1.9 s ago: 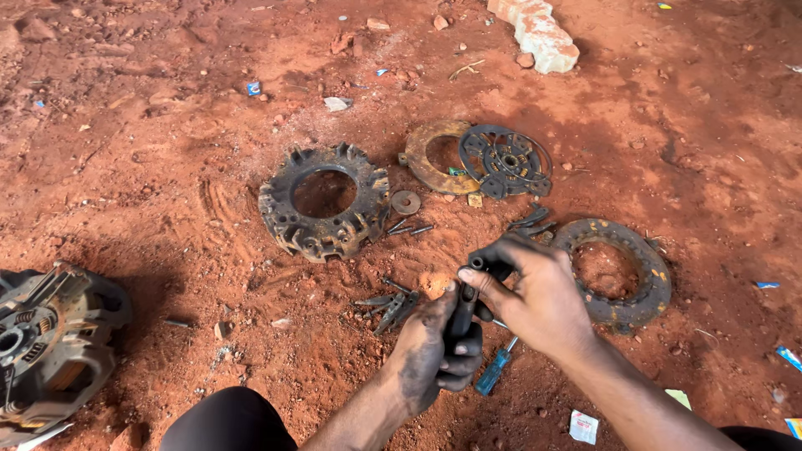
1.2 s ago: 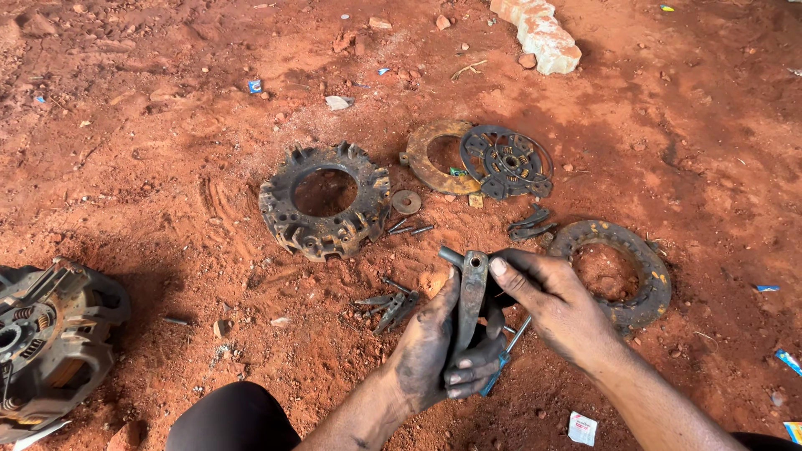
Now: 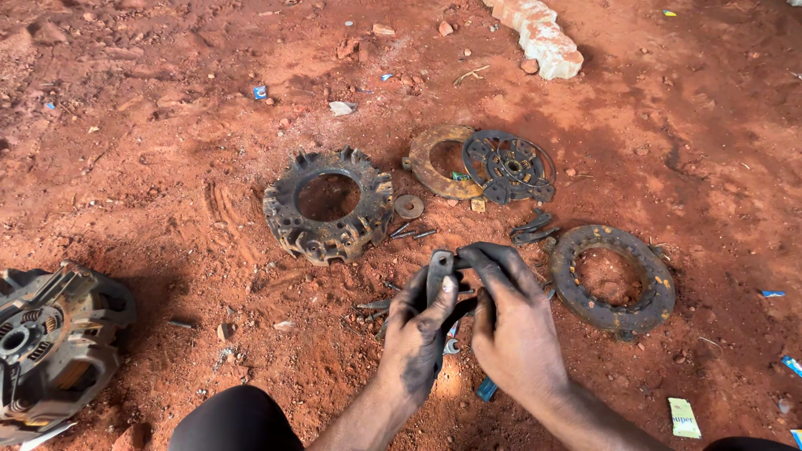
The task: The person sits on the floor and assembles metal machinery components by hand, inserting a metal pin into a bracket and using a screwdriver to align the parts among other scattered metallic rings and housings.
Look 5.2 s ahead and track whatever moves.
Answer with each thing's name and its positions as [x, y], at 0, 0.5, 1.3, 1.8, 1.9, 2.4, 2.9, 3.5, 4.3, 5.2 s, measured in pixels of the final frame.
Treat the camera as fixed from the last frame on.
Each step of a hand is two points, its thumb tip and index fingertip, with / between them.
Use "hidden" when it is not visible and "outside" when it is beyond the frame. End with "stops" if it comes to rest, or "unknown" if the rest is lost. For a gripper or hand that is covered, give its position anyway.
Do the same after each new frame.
dark forked metal lever: [439, 294] [391, 262] [442, 299] [449, 312] [453, 315] [455, 326] stops
short dark metal pin: [462, 262] [481, 271] [476, 287] [473, 296] [477, 295] [471, 299] stops
left hand: [450, 280]/[458, 265] [388, 230]/[414, 228] [404, 272]/[460, 283] [454, 275]/[453, 293] [458, 274]/[459, 289] [451, 298]/[461, 309] [431, 287]/[453, 303] [427, 287]/[455, 304] [428, 284]/[451, 313] [436, 283]/[456, 303]
right hand: [493, 303]/[468, 256] [496, 302]/[481, 272] [461, 319]/[468, 300] [496, 325]/[486, 293] [502, 324]/[491, 295] [479, 304]/[470, 325] [493, 287]/[464, 322] [490, 285]/[458, 321] [501, 295]/[480, 314] [472, 310]/[469, 308]

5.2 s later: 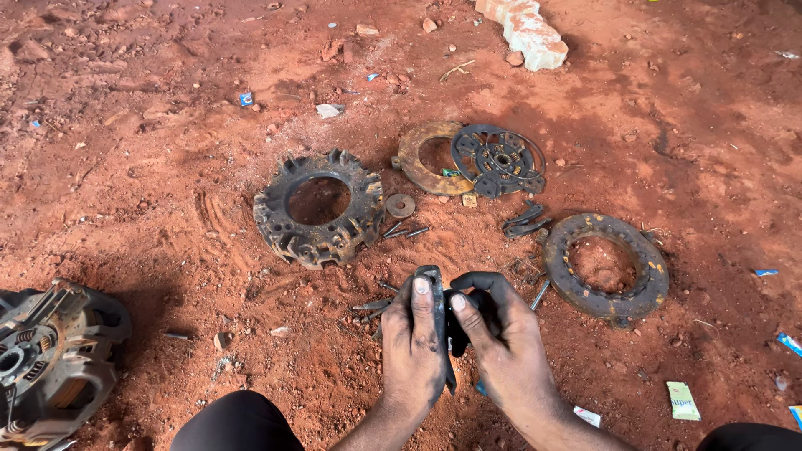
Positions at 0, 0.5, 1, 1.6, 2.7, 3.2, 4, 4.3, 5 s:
dark forked metal lever: [439, 323] [446, 332] [442, 327] [440, 326] [435, 318] [448, 329] [422, 313] [423, 317] [463, 335]
short dark metal pin: [451, 294] [462, 307] hidden hidden [449, 290] hidden hidden hidden hidden
left hand: [421, 281]/[443, 300] [427, 289]/[453, 314] [422, 287]/[446, 302] [419, 283]/[441, 314] [414, 268]/[439, 304] [433, 282]/[448, 314] [395, 259]/[438, 279] [388, 259]/[422, 278] [442, 282]/[475, 309]
right hand: [459, 306]/[455, 304] [480, 284]/[466, 310] [456, 307]/[465, 322] [460, 289]/[471, 312] [454, 305]/[454, 290] [463, 295]/[467, 313] [515, 247]/[491, 262] [463, 297]/[472, 270] [451, 317]/[465, 260]

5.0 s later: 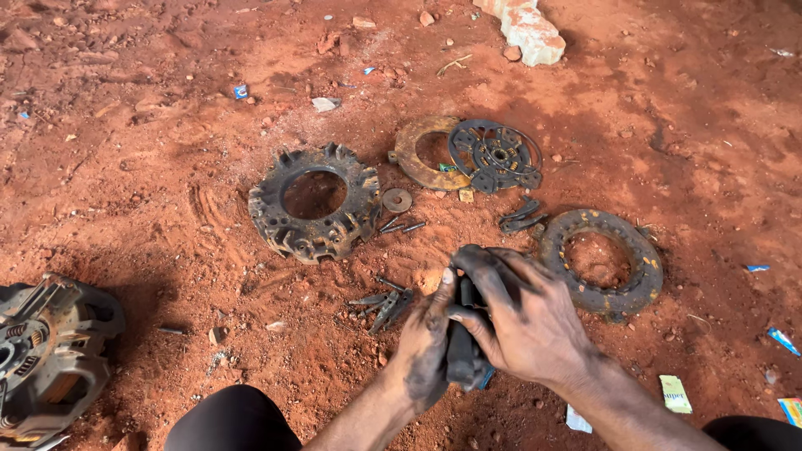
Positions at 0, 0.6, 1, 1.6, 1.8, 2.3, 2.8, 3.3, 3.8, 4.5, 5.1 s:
dark forked metal lever: [462, 328] [465, 319] [449, 303] [431, 300] [453, 301] [414, 265] [441, 275] [449, 274] [428, 262] [455, 261] [455, 265]
short dark metal pin: hidden hidden [467, 268] [444, 279] [474, 272] hidden hidden hidden hidden hidden hidden
left hand: [442, 275]/[474, 303] [459, 292]/[477, 319] [434, 278]/[456, 290] [407, 271]/[445, 294] [446, 279]/[471, 288] [408, 245]/[406, 248] [477, 298]/[459, 270] [491, 286]/[470, 276] [471, 266]/[452, 270] [495, 267]/[474, 266] [493, 272]/[475, 271]
right hand: [451, 311]/[465, 253] [488, 270]/[488, 251] [479, 263]/[481, 283] [452, 291]/[470, 293] [488, 269]/[491, 271] [461, 277]/[462, 308] [492, 364]/[477, 331] [479, 371]/[470, 334] [470, 350]/[474, 327] [452, 277]/[447, 272] [470, 265]/[451, 271]

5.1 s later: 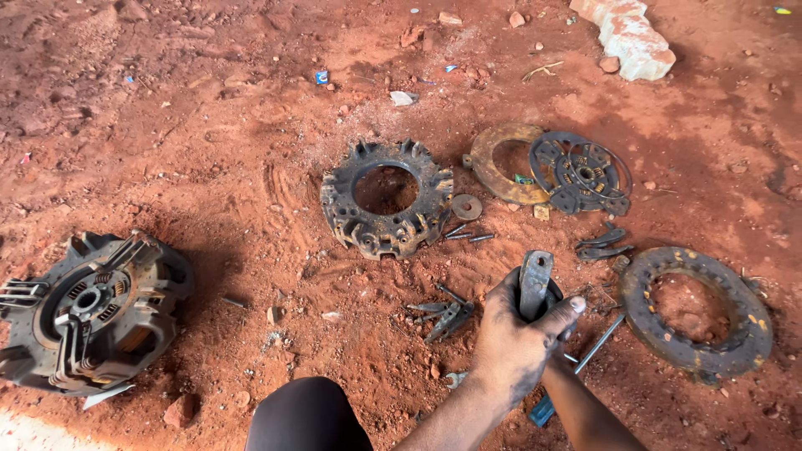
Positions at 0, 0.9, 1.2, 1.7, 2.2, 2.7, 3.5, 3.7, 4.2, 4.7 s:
dark forked metal lever: [534, 288] [538, 283] [532, 280] [525, 282] [529, 293] [535, 300] [547, 307] [537, 296] [548, 308] [543, 306]
long shiny steel pin: hidden hidden hidden [631, 242] [606, 283] [585, 289] [557, 280] [564, 279] [550, 279] [558, 281]
left hand: [579, 303]/[556, 298] [580, 295]/[559, 291] [573, 289]/[560, 279] [565, 288]/[548, 292] [561, 309]/[549, 293] [564, 318]/[547, 312] [561, 336]/[550, 306] [555, 318]/[541, 303] [544, 333]/[546, 307] [545, 329]/[543, 301]
right hand: [540, 286]/[517, 288] [597, 311]/[577, 302] [542, 289]/[550, 277] [654, 255]/[668, 235] [640, 301]/[642, 279] [626, 315]/[606, 294] [582, 297]/[588, 304] [593, 290]/[595, 307] [587, 315]/[587, 302] [581, 299]/[581, 313]

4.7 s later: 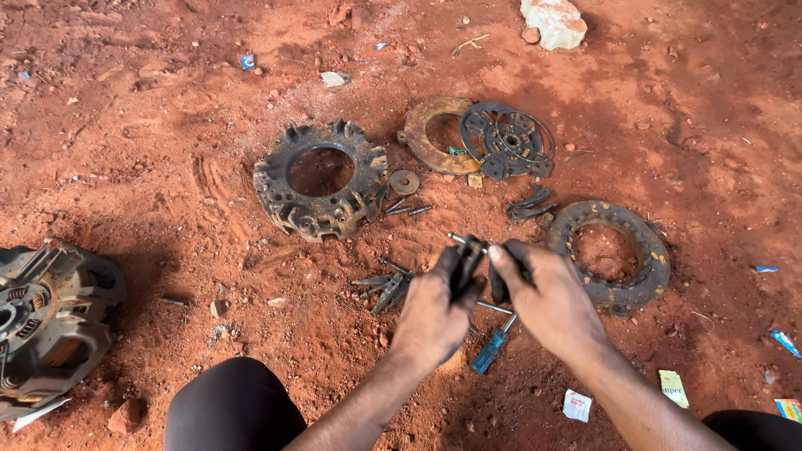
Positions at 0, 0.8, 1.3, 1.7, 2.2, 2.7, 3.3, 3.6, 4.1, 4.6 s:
dark forked metal lever: [466, 268] [438, 249] [427, 241] [457, 254] [474, 271] [469, 269] [462, 256] [463, 259] [478, 263] [468, 256]
long shiny steel pin: [475, 243] [477, 238] [521, 227] [493, 241] [483, 245] [476, 240] [498, 247] [495, 248] [493, 245] [494, 242]
left hand: [469, 289]/[467, 264] [457, 259]/[453, 251] [441, 249]/[430, 228] [473, 275]/[469, 259] [487, 295]/[482, 262] [484, 292]/[449, 215] [476, 273]/[462, 215] [472, 276]/[456, 212] [480, 283]/[460, 215] [472, 275]/[463, 226]
right hand: [494, 256]/[498, 269] [504, 255]/[506, 245] [554, 236]/[548, 220] [532, 258]/[518, 240] [508, 266]/[515, 278] [503, 267]/[515, 258] [513, 268]/[522, 254] [511, 268]/[512, 262] [517, 271]/[514, 255] [518, 266]/[512, 247]

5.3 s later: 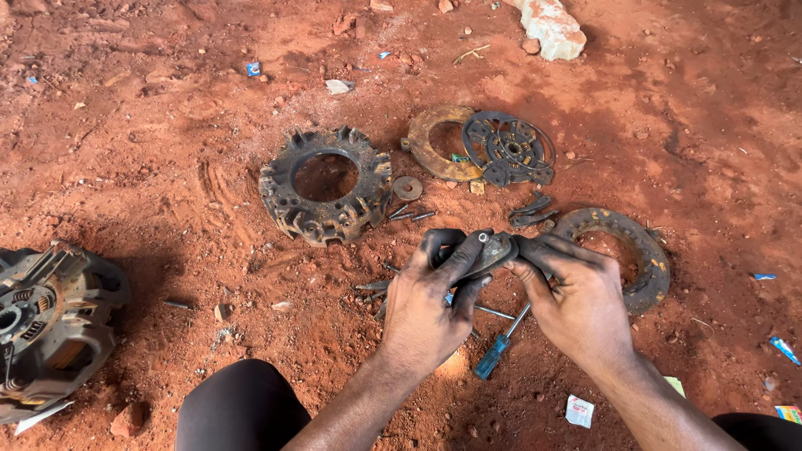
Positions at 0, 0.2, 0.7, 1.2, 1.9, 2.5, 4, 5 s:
dark forked metal lever: [482, 258] [485, 263] [485, 263] [519, 255] [496, 271] [498, 271] [470, 279] [389, 297]
long shiny steel pin: [489, 241] [492, 253] [490, 244] [503, 261] [499, 269] [496, 270] [467, 248] [515, 269]
left hand: [479, 285]/[482, 239] [485, 290]/[487, 247] [491, 290]/[482, 248] [478, 284]/[470, 240] [493, 296]/[494, 268] [488, 292]/[491, 267] [468, 273]/[455, 238] [388, 316]/[380, 310]
right hand: [519, 268]/[514, 250] [521, 272]/[518, 254] [514, 269]/[507, 253] [510, 283]/[516, 223] [508, 291]/[510, 231] [509, 293]/[502, 258] [497, 277]/[495, 244] [541, 273]/[540, 260]

